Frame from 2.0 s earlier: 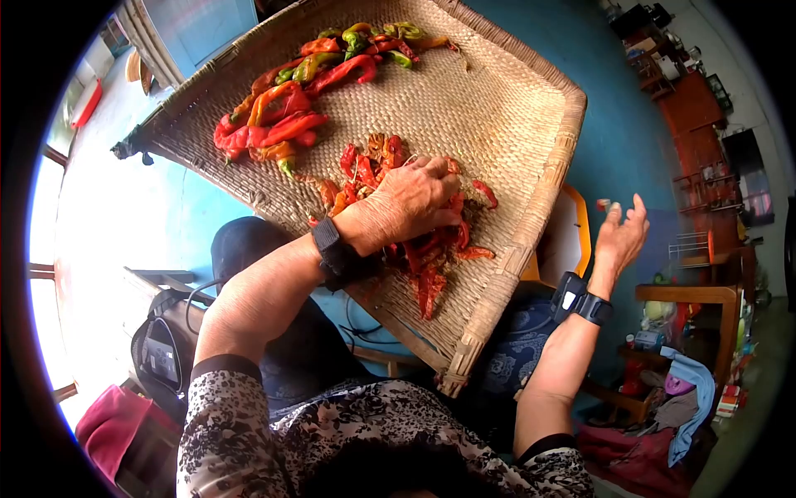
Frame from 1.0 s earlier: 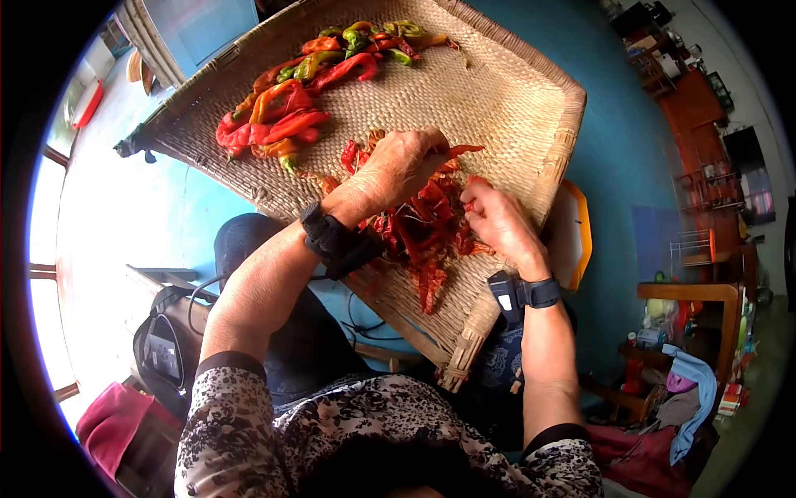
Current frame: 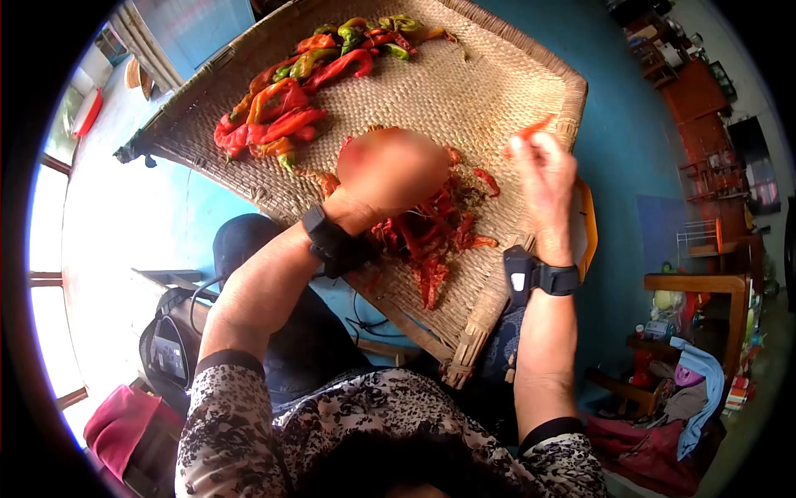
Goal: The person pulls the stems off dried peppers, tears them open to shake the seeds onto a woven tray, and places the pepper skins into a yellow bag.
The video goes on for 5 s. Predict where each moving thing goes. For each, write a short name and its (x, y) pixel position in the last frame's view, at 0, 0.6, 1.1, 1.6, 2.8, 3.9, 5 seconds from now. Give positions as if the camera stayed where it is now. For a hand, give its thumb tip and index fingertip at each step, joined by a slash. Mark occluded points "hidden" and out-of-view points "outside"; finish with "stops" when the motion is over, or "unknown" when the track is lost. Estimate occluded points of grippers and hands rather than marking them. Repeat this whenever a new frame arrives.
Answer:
small curved red dried pepper: (486, 181) (486, 181) (486, 181) (486, 181) (472, 154) (447, 163) (466, 168)
short red dried pepper: (453, 156) (451, 156) (555, 141) hidden hidden hidden hidden
left hand: (435, 175)/(437, 159) (433, 170)/(436, 163) (447, 180)/(447, 155) (455, 229)/(463, 225) (467, 163)/(468, 156) (443, 168)/(446, 159) (457, 174)/(458, 164)
right hand: (513, 136)/(514, 144) (482, 183)/(486, 160) (546, 152)/(542, 148) (519, 170)/(520, 157) (458, 185)/(466, 177) (466, 200)/(463, 194) (466, 171)/(474, 166)

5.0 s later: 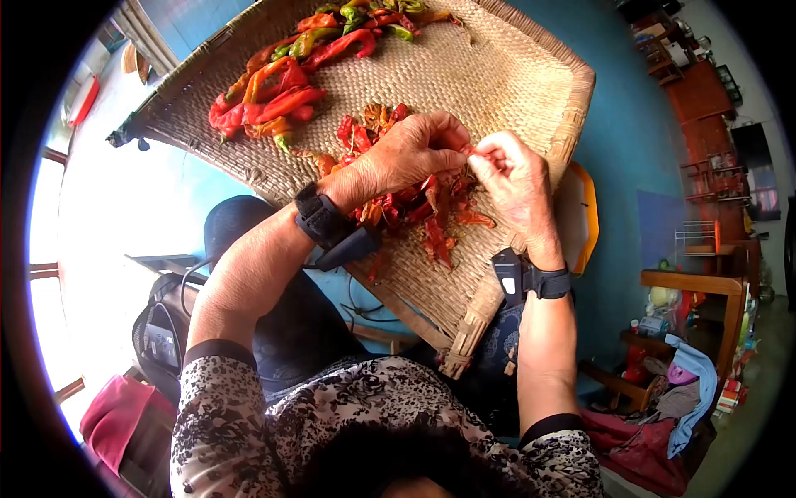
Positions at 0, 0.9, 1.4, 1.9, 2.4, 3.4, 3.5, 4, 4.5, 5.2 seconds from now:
dark red dried pepper: hidden (461, 181) (492, 166) hidden hidden hidden hidden hidden hidden hidden
small orange dried pepper: hidden hidden hidden hidden hidden hidden hidden (458, 144) (589, 129) hidden
left hand: (461, 158)/(463, 148) (441, 148)/(443, 144) (448, 149)/(446, 146) (460, 153)/(455, 154) (418, 168)/(426, 130) (415, 163)/(437, 143) (432, 149)/(450, 125) (457, 146)/(462, 130) (425, 175)/(427, 163) (400, 142)/(395, 140)
right hand: (471, 156)/(479, 150) (469, 180)/(463, 163) (494, 178)/(498, 178) (577, 164)/(591, 151) (497, 145)/(503, 144) (428, 212)/(415, 182) (452, 188)/(448, 164) (452, 159)/(455, 144) (577, 139)/(571, 151) (461, 183)/(470, 171)

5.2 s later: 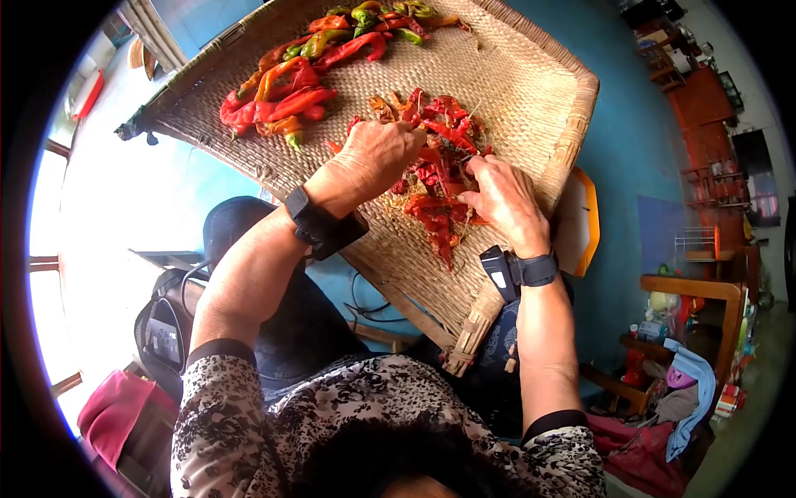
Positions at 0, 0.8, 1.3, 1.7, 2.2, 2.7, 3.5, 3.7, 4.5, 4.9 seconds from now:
slim orange-red dried pepper: (481, 220) (481, 220) (481, 220) (481, 220) (481, 220) (481, 220) (481, 220) (473, 202) (595, 170) hidden
bright red dried pepper: hidden hidden hidden hidden hidden hidden hidden hidden (466, 151) (477, 167)
left hand: (410, 144)/(406, 142) (458, 171)/(457, 162) (445, 177)/(449, 152) (433, 195)/(428, 186) (446, 159)/(449, 131) (415, 191)/(410, 177) (446, 257)/(451, 238) (447, 227)/(449, 217) (448, 152)/(458, 147) (476, 163)/(476, 165)
right hand: (469, 186)/(478, 174) (553, 174)/(567, 157) (575, 156)/(579, 154) (516, 176)/(525, 158) (509, 150)/(512, 144) (576, 169)/(584, 157) (617, 183)/(628, 177) (545, 176)/(545, 161) (589, 175)/(592, 181) (471, 186)/(487, 182)

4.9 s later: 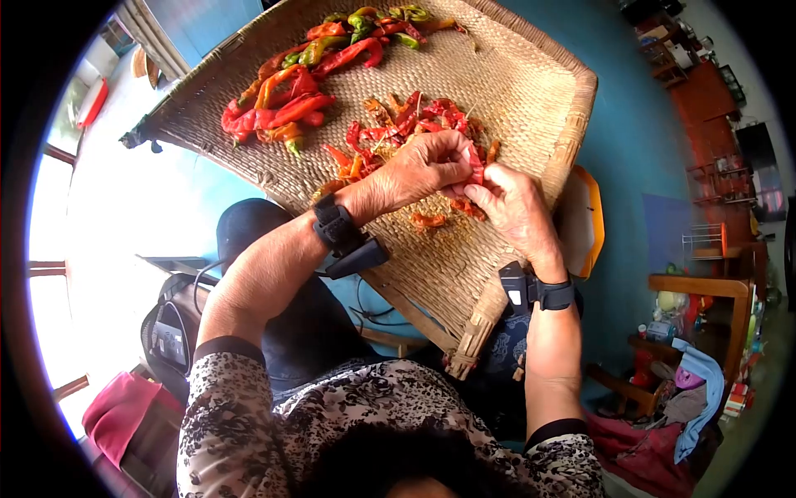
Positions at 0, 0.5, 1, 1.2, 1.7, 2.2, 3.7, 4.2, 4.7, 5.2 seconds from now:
bright red dried pepper: (474, 168) (625, 177) hidden hidden hidden hidden hidden hidden hidden hidden
yellow-orange dried pepper: (328, 188) (376, 166) (427, 147) (447, 140) (593, 147) hidden hidden hidden hidden hidden
left hand: (472, 164)/(473, 166) (355, 187)/(364, 136) (436, 162)/(443, 144) (449, 150)/(454, 137) (447, 136)/(457, 107) (452, 151)/(458, 144) (435, 137)/(438, 124) (421, 148)/(420, 137) (446, 154)/(451, 136) (447, 132)/(448, 131)
right hand: (468, 187)/(484, 183) (609, 176)/(613, 176) (483, 159)/(485, 137) (452, 164)/(454, 144) (589, 155)/(595, 153) (496, 165)/(501, 144) (490, 142)/(495, 150) (578, 168)/(589, 154) (481, 153)/(485, 150) (613, 177)/(631, 169)

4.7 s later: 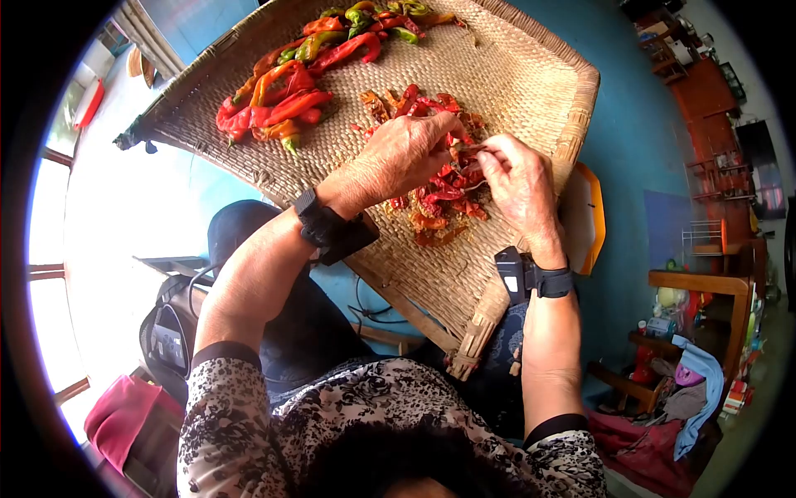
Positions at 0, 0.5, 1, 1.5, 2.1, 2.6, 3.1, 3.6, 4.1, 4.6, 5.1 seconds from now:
long orange dried pepper: hidden hidden hidden hidden hidden (479, 118) (575, 132) hidden hidden hidden hidden
left hand: (447, 151)/(452, 133) (448, 128)/(448, 127) (445, 96)/(445, 89) (410, 123)/(415, 107) (436, 134)/(457, 112) (460, 135)/(452, 126) (470, 155)/(480, 135) (452, 157)/(467, 154) (448, 141)/(463, 117) (455, 104)/(458, 99) (455, 130)/(466, 114)
right hand: (483, 150)/(487, 147) (617, 174)/(634, 167) (486, 143)/(489, 144) (612, 175)/(624, 168) (487, 145)/(490, 134) (474, 138)/(471, 136) (582, 121)/(578, 131) (539, 144)/(541, 144) (478, 141)/(479, 141) (573, 141)/(585, 131) (513, 131)/(522, 147)

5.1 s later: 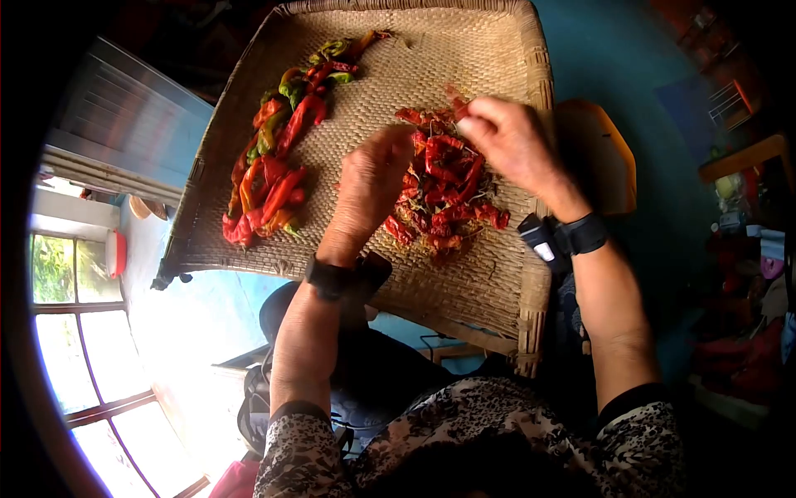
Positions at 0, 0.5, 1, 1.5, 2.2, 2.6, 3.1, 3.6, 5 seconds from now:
wide orange-red dried pepper: hidden hidden hidden hidden hidden (430, 166) (459, 113) hidden hidden
left hand: (409, 149)/(412, 127) (429, 171)/(435, 164) (421, 150)/(422, 133) (399, 172)/(413, 155) (413, 169)/(420, 148) (413, 146)/(416, 136) (417, 167)/(417, 153) (411, 175)/(408, 169) (427, 174)/(420, 151)
right hand: (462, 117)/(482, 127) (554, 96)/(556, 76) (441, 124)/(444, 127) (593, 85)/(599, 69) (443, 148)/(454, 145) (579, 92)/(590, 71) (473, 122)/(476, 121) (538, 111)/(539, 97) (419, 161)/(426, 153)

